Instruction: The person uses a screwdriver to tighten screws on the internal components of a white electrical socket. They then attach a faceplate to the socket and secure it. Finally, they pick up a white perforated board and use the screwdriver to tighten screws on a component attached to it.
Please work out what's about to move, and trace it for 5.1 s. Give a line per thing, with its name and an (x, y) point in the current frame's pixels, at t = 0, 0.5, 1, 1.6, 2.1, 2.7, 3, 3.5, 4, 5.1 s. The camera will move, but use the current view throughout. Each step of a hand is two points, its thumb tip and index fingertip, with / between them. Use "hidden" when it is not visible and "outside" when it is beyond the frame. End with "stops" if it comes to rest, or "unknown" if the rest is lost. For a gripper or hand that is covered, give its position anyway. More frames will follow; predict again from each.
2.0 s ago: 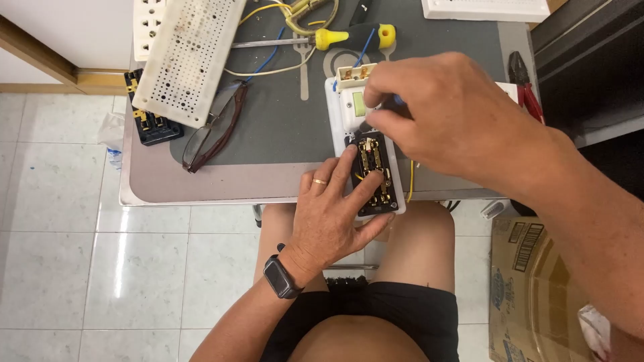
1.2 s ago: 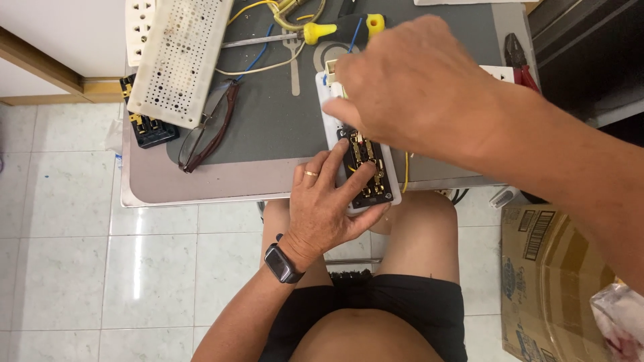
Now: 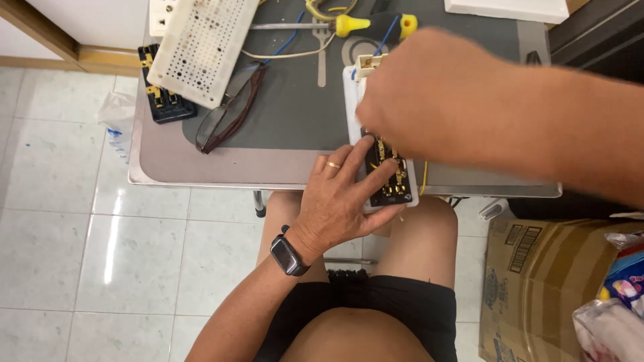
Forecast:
white electrical board with switch and socket base: (382, 161) (381, 162) (385, 159) (384, 144) (388, 170) (388, 165) (387, 152) (388, 152) (397, 129) (398, 124)
left hand: (405, 203)/(391, 164) (405, 201)/(390, 165) (403, 203)/(391, 165) (403, 203)/(383, 150) (400, 205)/(383, 157) (400, 205)/(383, 154) (400, 206)/(383, 153) (399, 208)/(383, 157) (389, 206)/(397, 155) (398, 189)/(402, 137)
right hand: (417, 114)/(420, 130) (412, 118)/(411, 135) (399, 111)/(393, 126) (399, 104)/(406, 112) (389, 125)/(399, 143) (399, 109)/(396, 131) (402, 100)/(394, 115) (402, 106)/(396, 116) outside (484, 224)/(492, 210)

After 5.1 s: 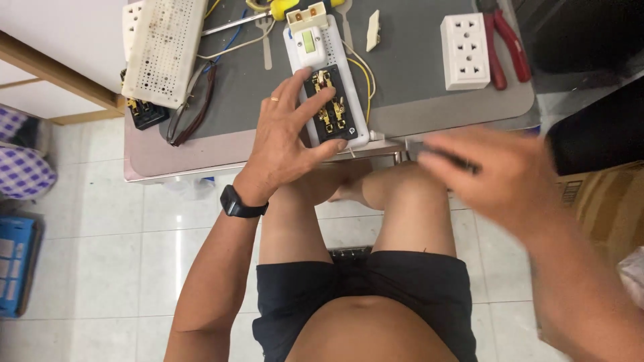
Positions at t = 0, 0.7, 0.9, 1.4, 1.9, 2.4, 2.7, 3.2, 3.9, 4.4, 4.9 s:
small black screwdriver with blue cap: (443, 156) (374, 122) (368, 125) (359, 123) hidden hidden hidden hidden hidden hidden hidden
white electrical board with switch and socket base: (324, 80) (319, 80) (317, 79) (318, 78) (319, 74) (313, 82) (314, 82) (315, 83) (313, 73) stops
left hand: (342, 143)/(333, 92) (332, 144)/(318, 76) (331, 143)/(311, 67) (337, 150)/(311, 68) (335, 144)/(321, 76) (327, 146)/(310, 70) (328, 146)/(313, 76) (329, 145)/(320, 79) (327, 146)/(335, 99) stops
right hand: (425, 157)/(426, 141) (388, 120)/(419, 125) (383, 127)/(415, 123) (370, 115)/(409, 115) (399, 102)/(397, 124) (393, 99)/(395, 121) (391, 95)/(373, 111) (398, 100)/(386, 119) (372, 110)/(380, 125) (389, 110)/(373, 116) (381, 113)/(367, 120)

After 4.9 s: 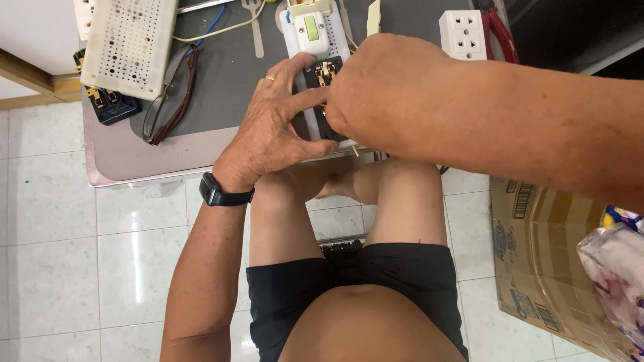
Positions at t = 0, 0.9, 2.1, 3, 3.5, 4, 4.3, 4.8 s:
small black screwdriver with blue cap: hidden hidden (411, 198) (351, 47) (336, 46) (321, 50) hidden hidden
white electrical board with switch and socket base: (317, 66) (317, 66) (334, 70) (314, 61) (311, 64) (309, 65) (315, 87) (314, 88)
left hand: (333, 145)/(342, 98) (334, 146)/(343, 97) (331, 146)/(318, 89) (343, 136)/(305, 82) (337, 138)/(302, 85) (336, 139)/(302, 89) stops
right hand: (394, 114)/(377, 120) (402, 112)/(382, 127) (411, 207)/(412, 199) (353, 58)/(363, 45) (344, 49)/(367, 41) (336, 43)/(343, 39) (327, 32)/(328, 49) (314, 24)/(323, 49)

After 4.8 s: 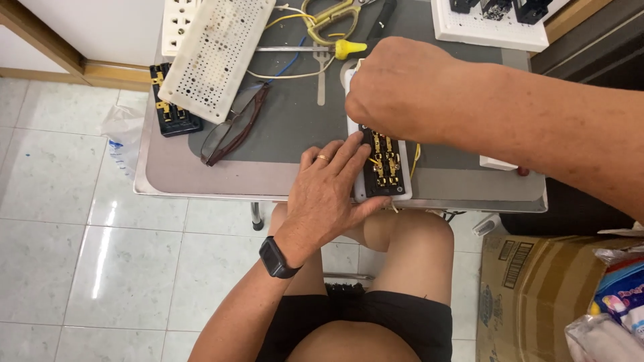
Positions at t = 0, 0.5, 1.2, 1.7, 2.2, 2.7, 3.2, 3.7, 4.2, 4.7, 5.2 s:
small black screwdriver with blue cap: hidden hidden hidden hidden hidden hidden hidden (429, 66) (451, 121) (450, 124) (454, 127)
white electrical board with switch and socket base: (380, 149) (379, 141) (380, 143) (381, 144) (380, 141) (380, 142) (380, 143) (381, 130) (386, 129) stops
right hand: (395, 98)/(398, 120) (390, 95)/(392, 103) (379, 96)/(387, 108) (378, 91)/(380, 110) (394, 96)/(401, 109) (386, 101)/(394, 107) (388, 104)/(395, 108) (431, 80)/(439, 68) (451, 133)/(452, 128) (454, 136)/(453, 131) (456, 140)/(452, 136)

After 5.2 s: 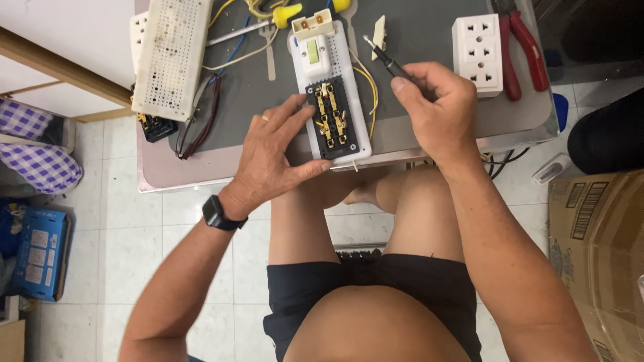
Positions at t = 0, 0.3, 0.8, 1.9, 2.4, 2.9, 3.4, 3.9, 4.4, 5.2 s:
small black screwdriver with blue cap: (394, 67) (397, 70) (392, 69) (388, 71) (393, 64) (411, 243) (409, 214) (416, 212) (368, 203) (368, 215)
white electrical board with switch and socket base: (328, 93) (331, 87) (337, 87) (335, 76) (334, 85) (355, 91) (355, 91) (355, 91) (355, 91) (345, 92)
white three-outlet socket faceplate: (478, 54) (478, 54) (478, 54) (478, 54) (478, 54) (478, 54) (478, 54) (486, 62) (351, 86) (341, 119)
left hand: (330, 165)/(310, 106) (340, 169)/(312, 92) (336, 159)/(313, 80) (338, 169)/(312, 87) (324, 167)/(304, 84) (283, 294)/(276, 299) unknown
right hand: (399, 81)/(397, 78) (399, 82)/(399, 77) (397, 83)/(399, 76) (393, 83)/(395, 76) (400, 74)/(397, 74) (416, 247)/(407, 249) (415, 216)/(396, 225) (420, 210)/(400, 220) (380, 213)/(379, 210) (373, 222)/(368, 216)

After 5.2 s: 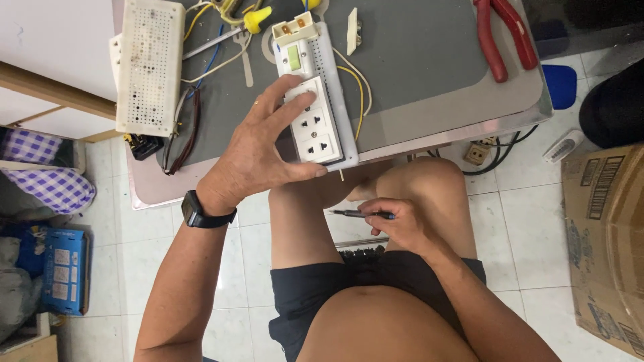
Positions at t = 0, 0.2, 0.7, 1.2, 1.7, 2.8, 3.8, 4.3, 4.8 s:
small black screwdriver with blue cap: (362, 213) (386, 229) (410, 134) (295, 83) (290, 82) (283, 99) (295, 104) (301, 107) (303, 117)
white electrical board with switch and socket base: (312, 93) (309, 96) (300, 98) (296, 102) (297, 101) (295, 110) (307, 129) (292, 107) (293, 108)
left hand: (324, 172)/(312, 98) (321, 172)/(308, 98) (316, 174)/(293, 83) (316, 175)/(296, 84) (316, 174)/(295, 84) (311, 176)/(303, 89) (314, 172)/(306, 94) (313, 177)/(293, 90) (314, 176)/(295, 90)
right hand: (368, 219)/(363, 214) (391, 235)/(380, 220) (385, 140)/(398, 120) (290, 67)/(286, 37) (283, 75)/(271, 46) (264, 91)/(295, 48) (267, 83)/(280, 71) (294, 98)/(313, 86) (294, 112)/(319, 91)

